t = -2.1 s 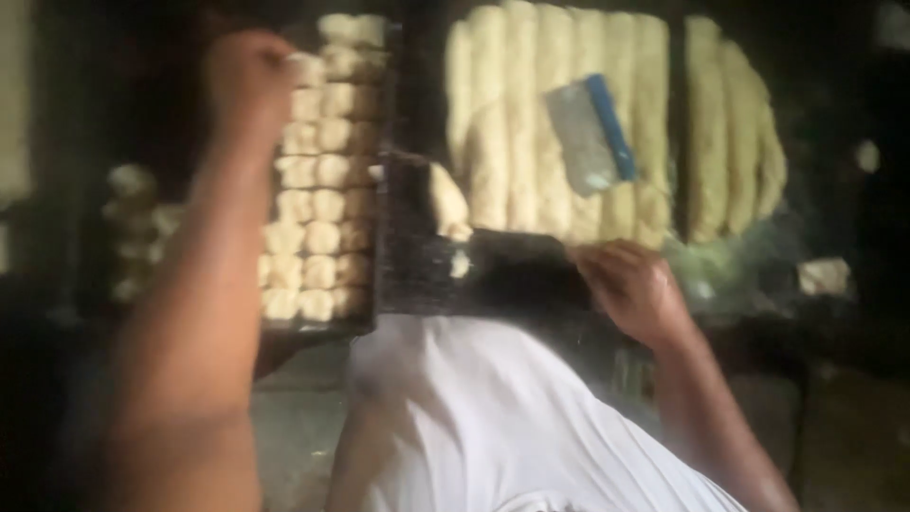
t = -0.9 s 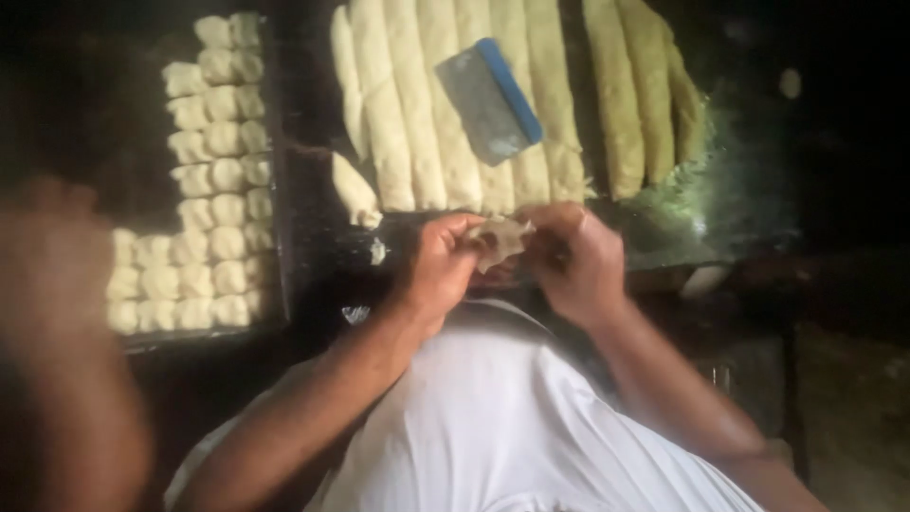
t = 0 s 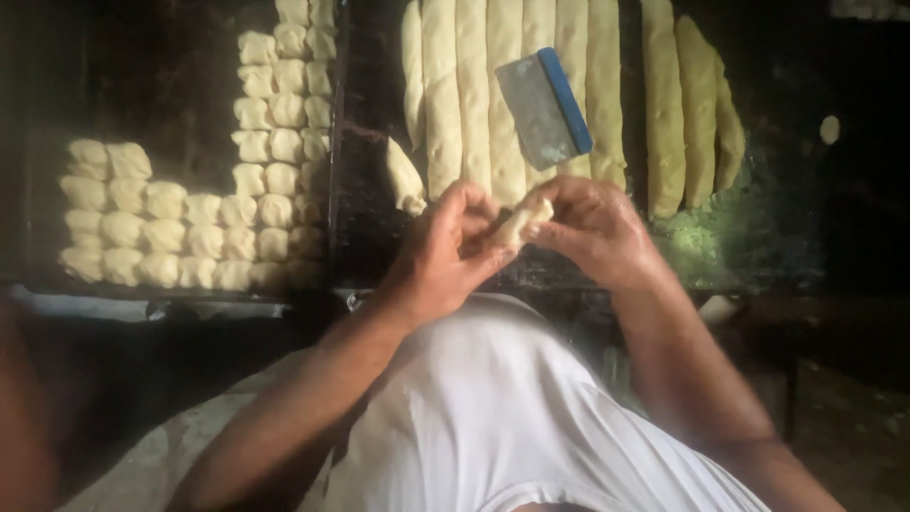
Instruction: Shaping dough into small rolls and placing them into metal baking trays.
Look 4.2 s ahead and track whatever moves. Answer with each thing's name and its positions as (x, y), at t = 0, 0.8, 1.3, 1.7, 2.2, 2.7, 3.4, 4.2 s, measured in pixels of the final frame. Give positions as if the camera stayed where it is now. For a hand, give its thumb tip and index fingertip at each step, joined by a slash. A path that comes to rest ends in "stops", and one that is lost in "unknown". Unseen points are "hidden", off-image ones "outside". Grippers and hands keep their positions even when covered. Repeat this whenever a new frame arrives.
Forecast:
small dough piece: (522, 223) (365, 229) (234, 16) stops
long dough strip: (606, 92) (606, 92) (606, 92) (606, 92) (611, 105) (615, 117) (709, 281) (646, 253)
left hand: (511, 252)/(496, 227) (400, 240)/(393, 213) (229, 271)/(205, 236) (184, 289)/(169, 265) (199, 284)/(190, 263) (427, 249)/(427, 225) (565, 240)/(591, 224) (554, 264)/(587, 218)
right hand: (530, 231)/(527, 204) (409, 227)/(383, 207) (306, 13)/outside outside outside (617, 50)/(629, 8) (862, 317)/(881, 301) (834, 272)/(850, 240)

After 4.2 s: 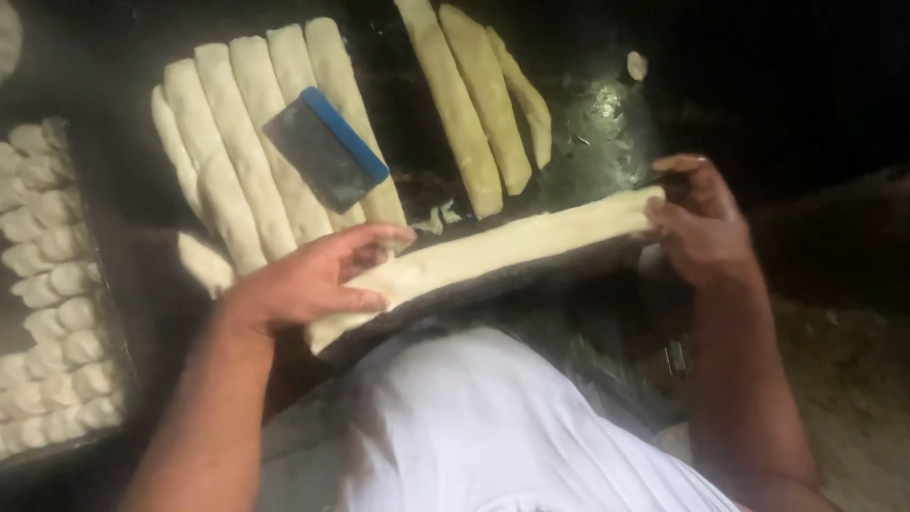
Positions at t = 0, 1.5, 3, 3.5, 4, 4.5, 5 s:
blue-handled metal dough scraper: (326, 149) (326, 149) (326, 149) (326, 149) (340, 123) (342, 299) (464, 253)
long dough strip: (491, 252) (543, 215) (456, 261) (429, 266) (415, 242) (421, 251) (462, 232)
left hand: (387, 305)/(410, 247) (428, 269)/(431, 245) (339, 305)/(343, 297) (290, 322)/(287, 302) (317, 307)/(296, 296) (314, 301)/(297, 292) (311, 308)/(293, 305)
right hand: (641, 214)/(645, 181) (578, 229)/(582, 194) (372, 345)/(365, 305) (355, 366)/(332, 322) (361, 121)/(370, 68) (372, 288)/(384, 257) (491, 243)/(503, 220)

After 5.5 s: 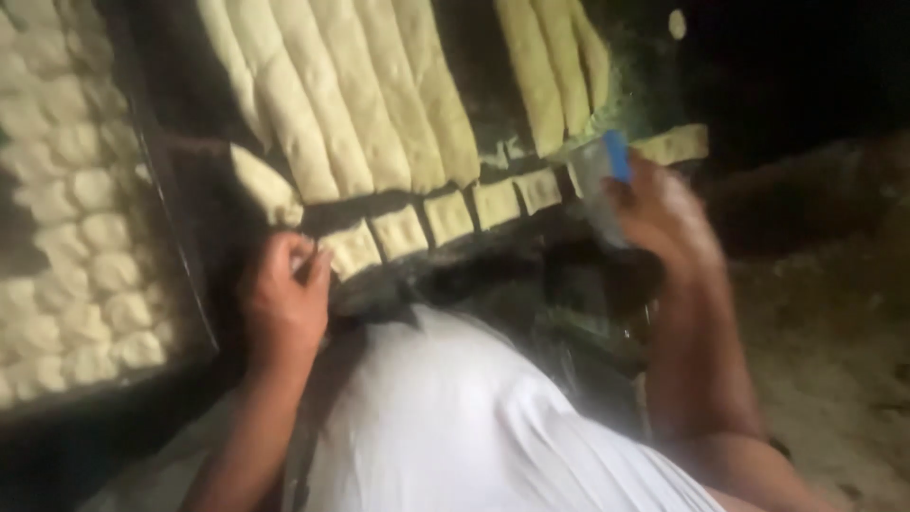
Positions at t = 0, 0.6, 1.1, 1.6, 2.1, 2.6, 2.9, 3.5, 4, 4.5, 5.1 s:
blue-handled metal dough scraper: (603, 188) (783, 131) (506, 38) (330, 93) stops
small square dough piece: (351, 250) (367, 250) (335, 266) (340, 293) (189, 315) (203, 287) (209, 284) (271, 279) (285, 292) (255, 283) (253, 250)
left hand: (332, 250)/(310, 250) (345, 254)/(324, 253) (327, 272)/(300, 262) (304, 292)/(279, 283) (188, 320)/(202, 302) (195, 306)/(199, 276) (245, 292)/(239, 275) (256, 287)/(250, 270) (287, 292)/(288, 269) (257, 291)/(266, 274) (142, 310)/(64, 261)
right hand: (612, 181)/(627, 155) (761, 138)/(771, 127) (547, 20)/outside (360, 288)/(346, 265) (237, 299)/(214, 288) (249, 282)/(241, 266) (243, 264)/(234, 250) (290, 259)/(275, 242) (306, 271)/(281, 260) (287, 279)/(276, 277) (297, 207)/(279, 221)

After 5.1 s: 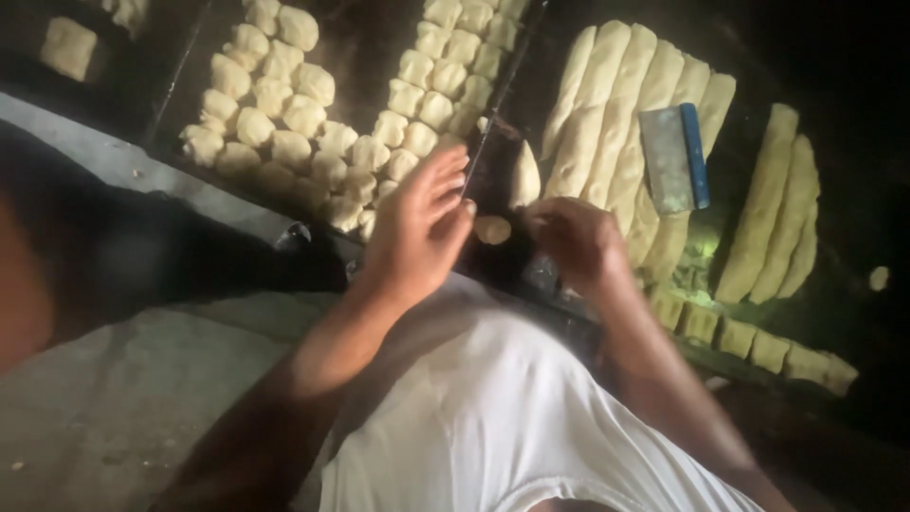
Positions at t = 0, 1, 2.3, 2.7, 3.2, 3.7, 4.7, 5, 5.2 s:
small square dough piece: (529, 216) (316, 115) stops
small square dough piece: hidden hidden (498, 258) (475, 176) (499, 182) (533, 208) (561, 253) (571, 248) (557, 246)
left hand: (467, 208)/(457, 148) (318, 187)/(301, 152) (490, 261)/(493, 246) (476, 200)/(464, 155) (497, 191)/(494, 172) (532, 227)/(540, 217) (562, 277)/(546, 263) (569, 280)/(564, 226) (559, 261)/(569, 230)
right hand: (581, 209)/(542, 208) (376, 125)/(359, 82) (530, 271)/(532, 252) (498, 223)/(507, 208) (525, 288)/(515, 262) (563, 223)/(574, 208) (584, 238)/(581, 216) (580, 251)/(588, 233) (571, 271)/(582, 251)

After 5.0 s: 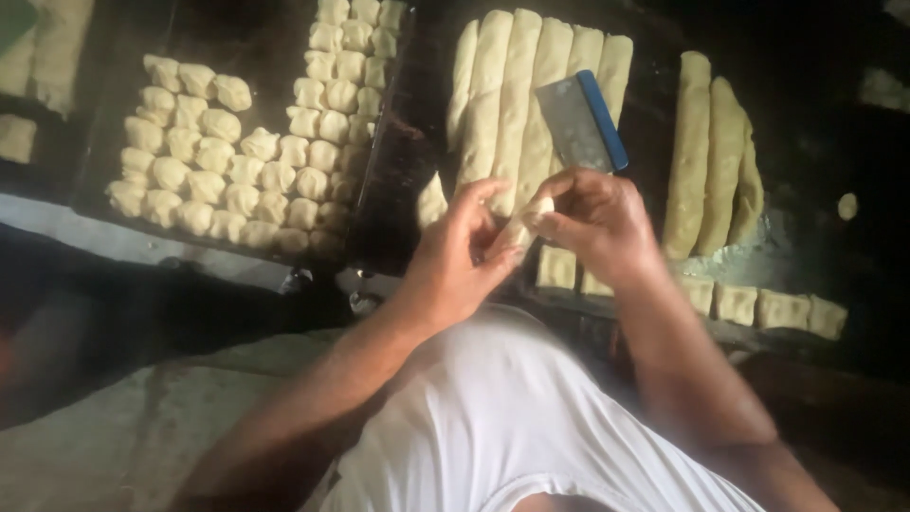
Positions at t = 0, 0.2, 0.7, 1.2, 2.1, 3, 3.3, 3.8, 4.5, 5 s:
small square dough piece: (523, 223) (507, 224) (441, 214) (298, 134) hidden (277, 129) stops
small square dough piece: (556, 267) hidden hidden hidden hidden (484, 258) (432, 164) (467, 181) (520, 238) (541, 228)
tapered dough scrap: (431, 201) (431, 201) (431, 201) (431, 201) (431, 201) (431, 201) (446, 208) (445, 213) stops
left hand: (518, 252)/(503, 203) (508, 236)/(514, 206) (433, 228)/(441, 210) (280, 241)/(248, 202) (290, 120)/(293, 113) (469, 266)/(472, 247) (438, 183)/(430, 169) (465, 198)/(468, 182) (512, 226)/(527, 231) (531, 250)/(511, 252)
right hand: (533, 225)/(537, 207) (523, 244)/(523, 222) (456, 212)/(434, 193) (303, 130)/(312, 122) (541, 176)/(532, 173) (519, 267)/(516, 256) (449, 267)/(446, 254) (515, 257)/(499, 242) (523, 270)/(536, 226) (557, 227)/(545, 210)

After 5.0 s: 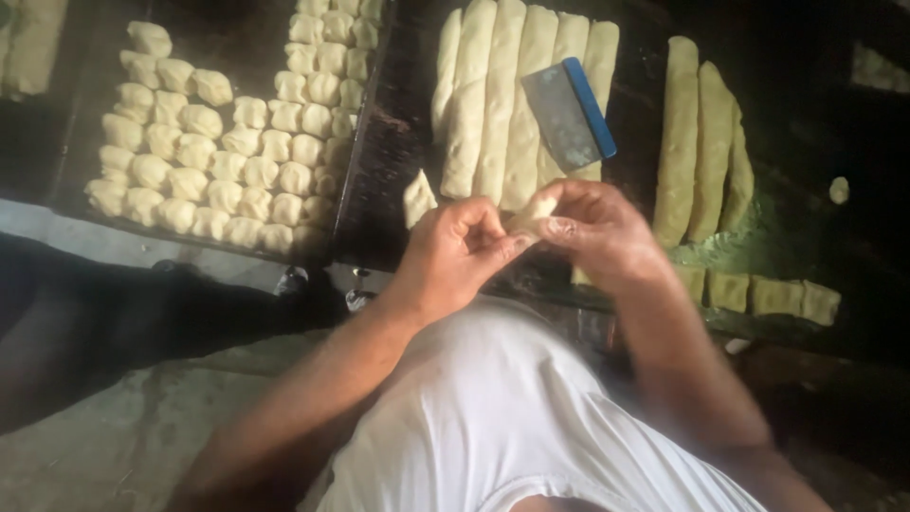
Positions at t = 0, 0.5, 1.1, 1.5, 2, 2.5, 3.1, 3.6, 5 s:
blue-handled metal dough scraper: (567, 115) (567, 115) (567, 115) (567, 115) (567, 115) (567, 115) (567, 115) (569, 96) (664, 214)
small square dough piece: (530, 218) (478, 227) (346, 257) (205, 131) hidden hidden (284, 91) stops
small square dough piece: (582, 274) (582, 274) (582, 274) (582, 274) (582, 274) (582, 274) (486, 276) (383, 218) (523, 199)
left hand: (521, 241)/(501, 244) (483, 231)/(497, 214) (368, 250)/(345, 208) (259, 273)/(230, 242) (257, 112)/(262, 111) (269, 102)/(278, 61) (488, 288)/(482, 267) (394, 229)/(384, 204) (514, 199)/(533, 178)
right hand: (547, 217)/(534, 199) (500, 264)/(503, 230) (381, 229)/(372, 219) (249, 95)/(256, 91) (413, 107)/(400, 99) (677, 232)/(671, 217) (520, 265)/(515, 246) (549, 122)/(596, 55) (679, 199)/(687, 174)

